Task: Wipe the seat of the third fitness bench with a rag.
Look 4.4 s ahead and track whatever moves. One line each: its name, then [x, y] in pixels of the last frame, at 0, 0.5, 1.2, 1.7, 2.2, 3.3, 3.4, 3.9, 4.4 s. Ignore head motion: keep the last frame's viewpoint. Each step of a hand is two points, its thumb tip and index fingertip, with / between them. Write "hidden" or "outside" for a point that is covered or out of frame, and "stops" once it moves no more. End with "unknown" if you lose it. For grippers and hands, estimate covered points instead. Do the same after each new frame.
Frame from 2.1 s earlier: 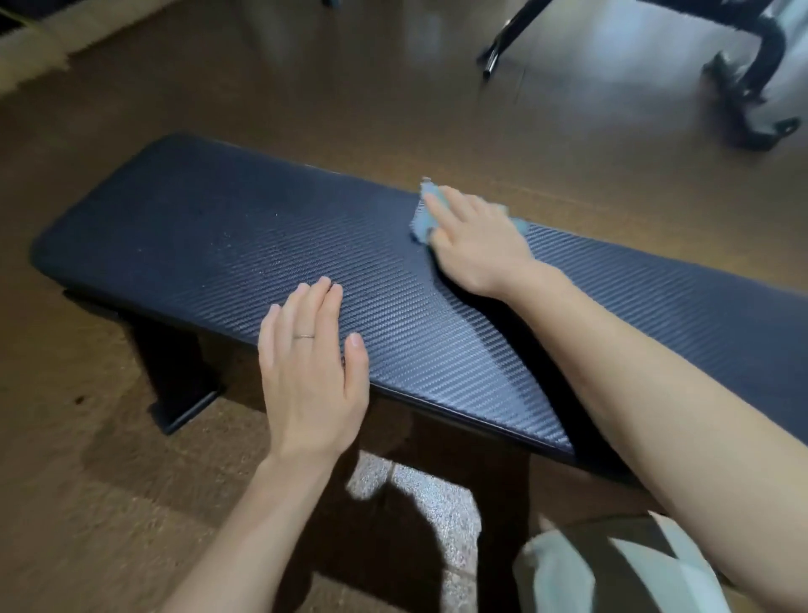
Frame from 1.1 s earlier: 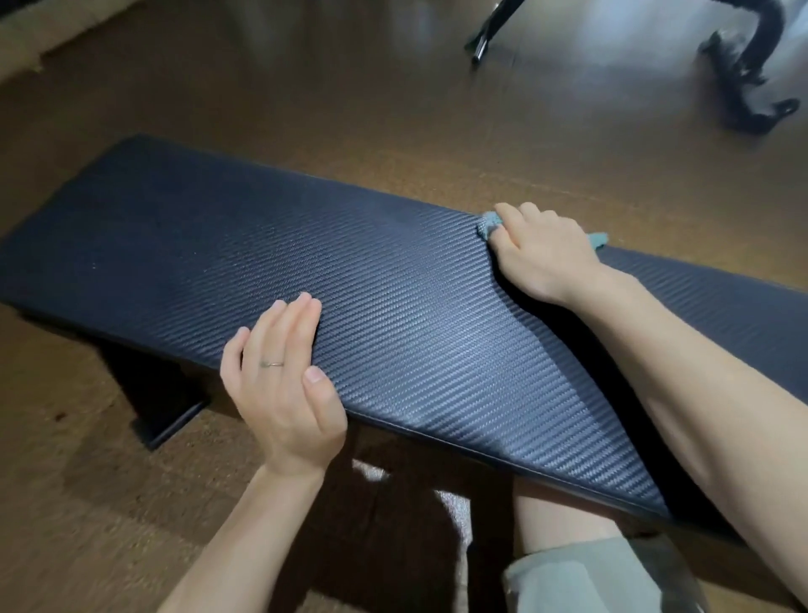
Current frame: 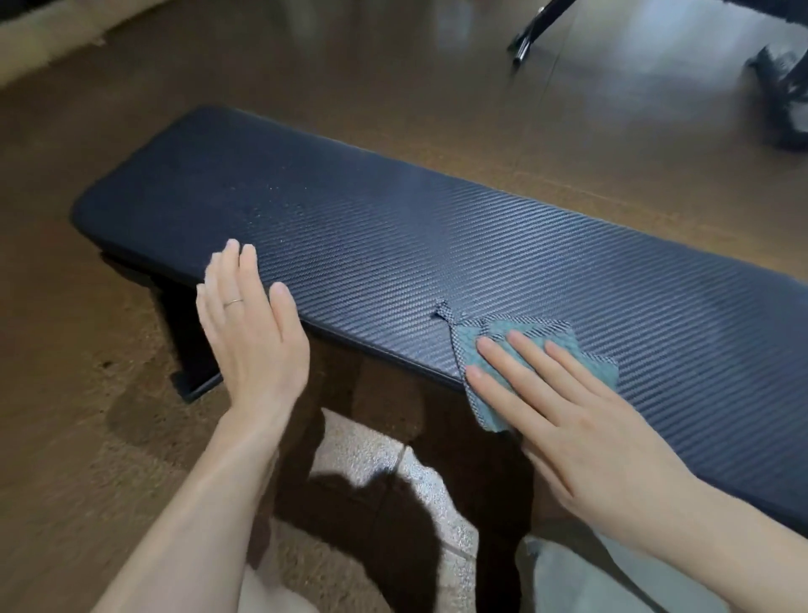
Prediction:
blue-green rag: [524, 360] [416, 324] [442, 328] [340, 265] [307, 230] [263, 230] [244, 212] [259, 232] [382, 181]
left hand: [265, 286]/[240, 250] [264, 289]/[240, 251] [264, 287]/[244, 250] [261, 289]/[246, 248] [265, 286]/[244, 247] [204, 272]/[164, 246] stops
right hand: [524, 432]/[479, 363] [441, 378]/[383, 324] [438, 386]/[402, 326] [319, 310]/[306, 257] [287, 252]/[269, 219] [244, 258]/[228, 221] [221, 238]/[204, 205] [241, 263]/[225, 229] [361, 198]/[358, 172]

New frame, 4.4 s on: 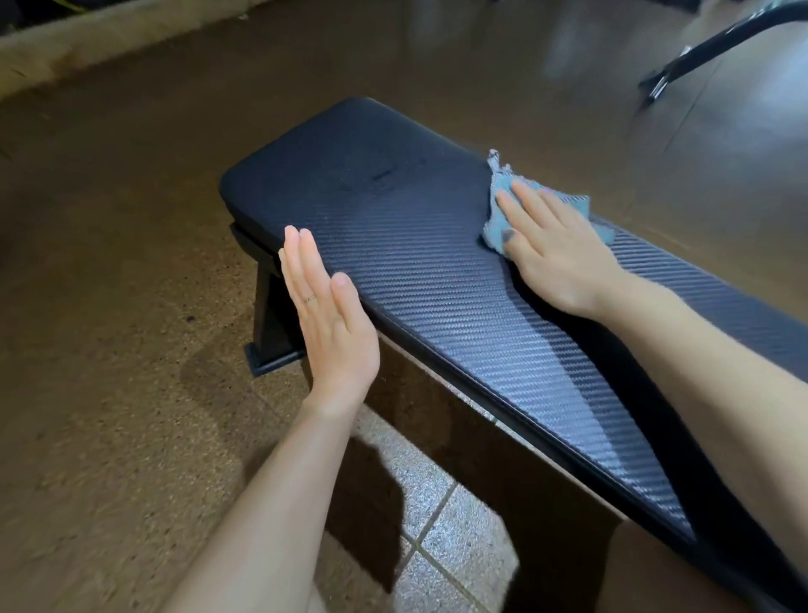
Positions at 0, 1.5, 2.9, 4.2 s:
blue-green rag: [535, 212] [448, 190] [345, 102] [361, 107]
left hand: [334, 270]/[300, 231] [285, 181]/[263, 145] [261, 184]/[223, 136] [218, 180]/[235, 162]
right hand: [513, 228]/[504, 196] [415, 216]/[418, 181] [321, 107]/[311, 106] [342, 115]/[346, 102]

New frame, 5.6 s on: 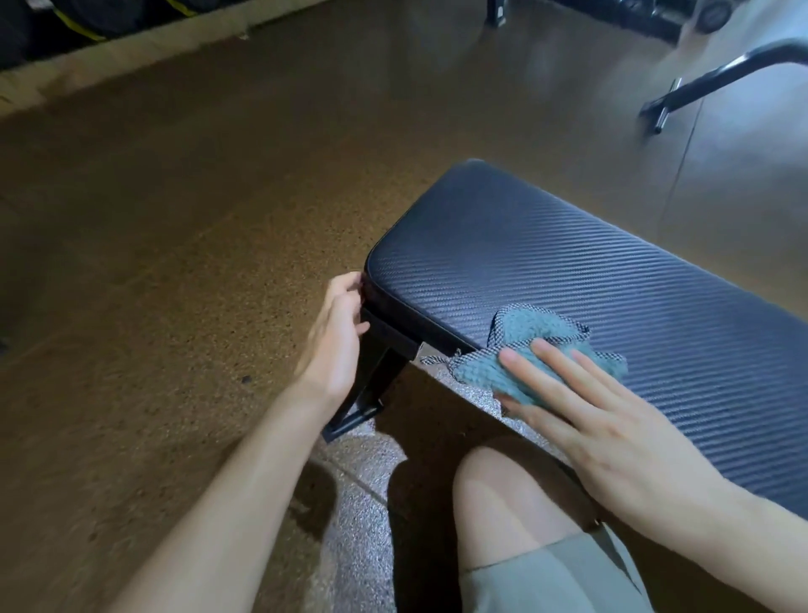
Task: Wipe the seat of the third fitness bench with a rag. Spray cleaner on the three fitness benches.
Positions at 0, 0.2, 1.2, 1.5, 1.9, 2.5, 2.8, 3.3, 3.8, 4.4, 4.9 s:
blue-green rag: [530, 351] [437, 281] [539, 194] [504, 306] [459, 180] [603, 246] [448, 269] [543, 218] [450, 308] hidden hidden
left hand: [350, 287]/[368, 269] [344, 280]/[374, 272] [360, 276]/[376, 262] [364, 278]/[377, 267] [359, 274]/[374, 263] [362, 278]/[374, 272] [352, 280]/[393, 287] [355, 275]/[371, 269] [359, 238]/[355, 260] unknown
right hand: [564, 423]/[506, 385] [447, 347]/[400, 307] [528, 216]/[517, 191] [499, 364]/[463, 310] [438, 194]/[418, 183] [595, 268]/[581, 235] [435, 315]/[410, 264] [534, 250]/[521, 216] [485, 353]/[431, 329] unknown

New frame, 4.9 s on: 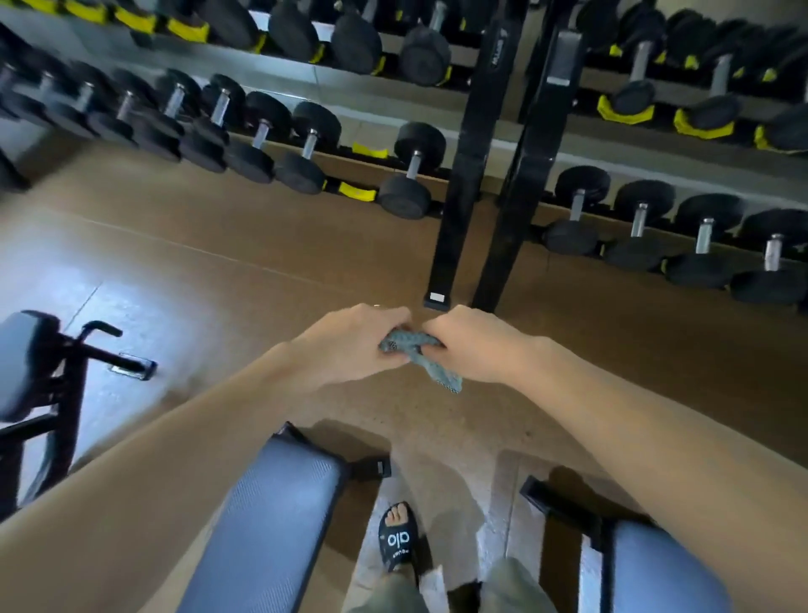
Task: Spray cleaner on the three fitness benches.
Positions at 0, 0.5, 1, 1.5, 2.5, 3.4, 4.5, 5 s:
blue-green rag: [419, 353] [337, 208] [167, 136] outside outside outside outside outside
left hand: [410, 356]/[407, 344] [313, 199]/[309, 202] [122, 156]/[124, 151] outside outside outside outside outside
right hand: [422, 345]/[432, 356] [354, 192]/[343, 189] [169, 119]/[167, 120] outside outside outside outside outside

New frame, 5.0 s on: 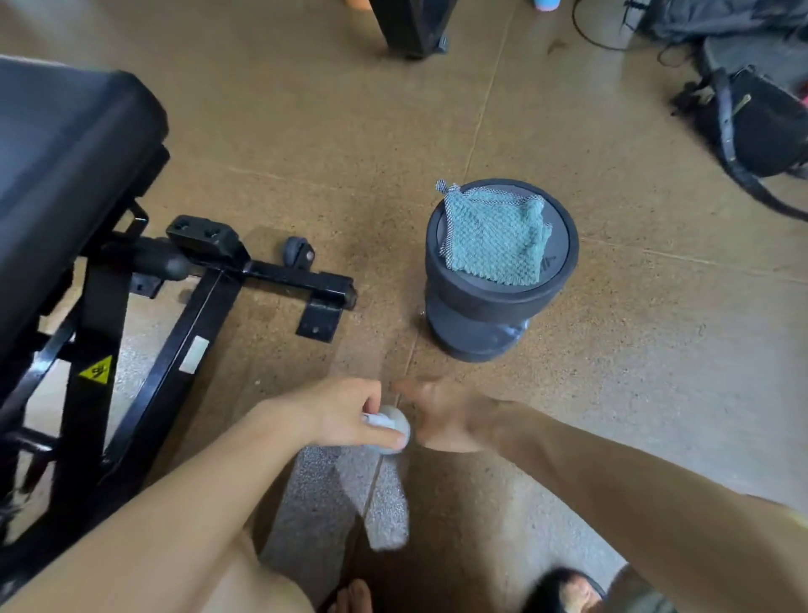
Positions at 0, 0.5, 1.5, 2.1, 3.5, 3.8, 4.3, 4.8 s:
white spray bottle with teal label: [389, 428] [384, 418] [254, 298] [200, 285] [130, 454] [97, 506] outside outside
left hand: [404, 445]/[374, 421] [379, 410]/[359, 404] [5, 271]/outside [3, 256]/outside outside outside outside unknown
right hand: [423, 428]/[391, 392] [386, 428]/[378, 420] [127, 220]/[111, 201] [20, 192]/[20, 177] outside outside outside outside

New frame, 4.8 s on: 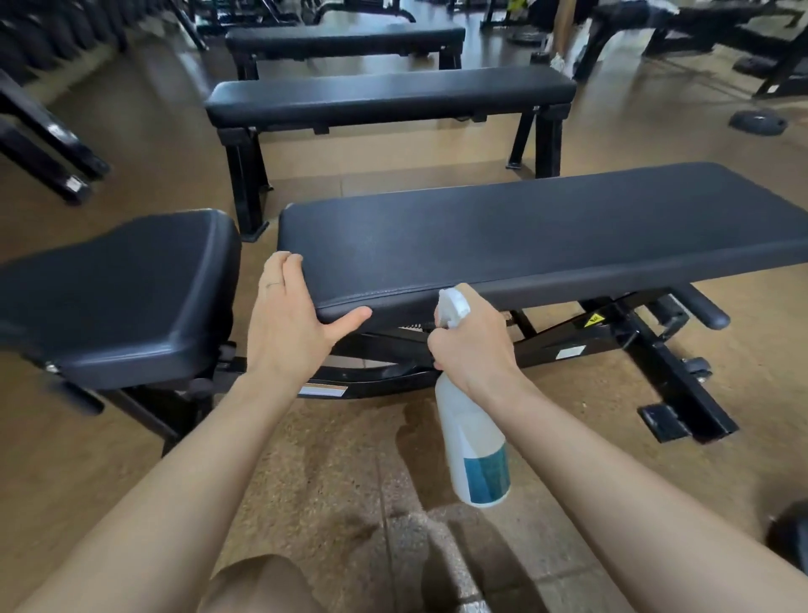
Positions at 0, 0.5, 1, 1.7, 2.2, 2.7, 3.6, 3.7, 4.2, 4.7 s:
white spray bottle with teal label: [468, 412] [416, 423] [288, 436] [241, 425] [267, 392] [38, 203] hidden hidden hidden outside
left hand: [365, 308]/[299, 259] [342, 316]/[289, 265] [181, 339]/[64, 301] [184, 344]/[67, 343] [183, 348]/[46, 333] outside unknown
right hand: [439, 337]/[442, 317] [381, 352]/[384, 334] [245, 372]/[243, 353] [187, 364]/[184, 350] [205, 327]/[216, 318] outside unknown

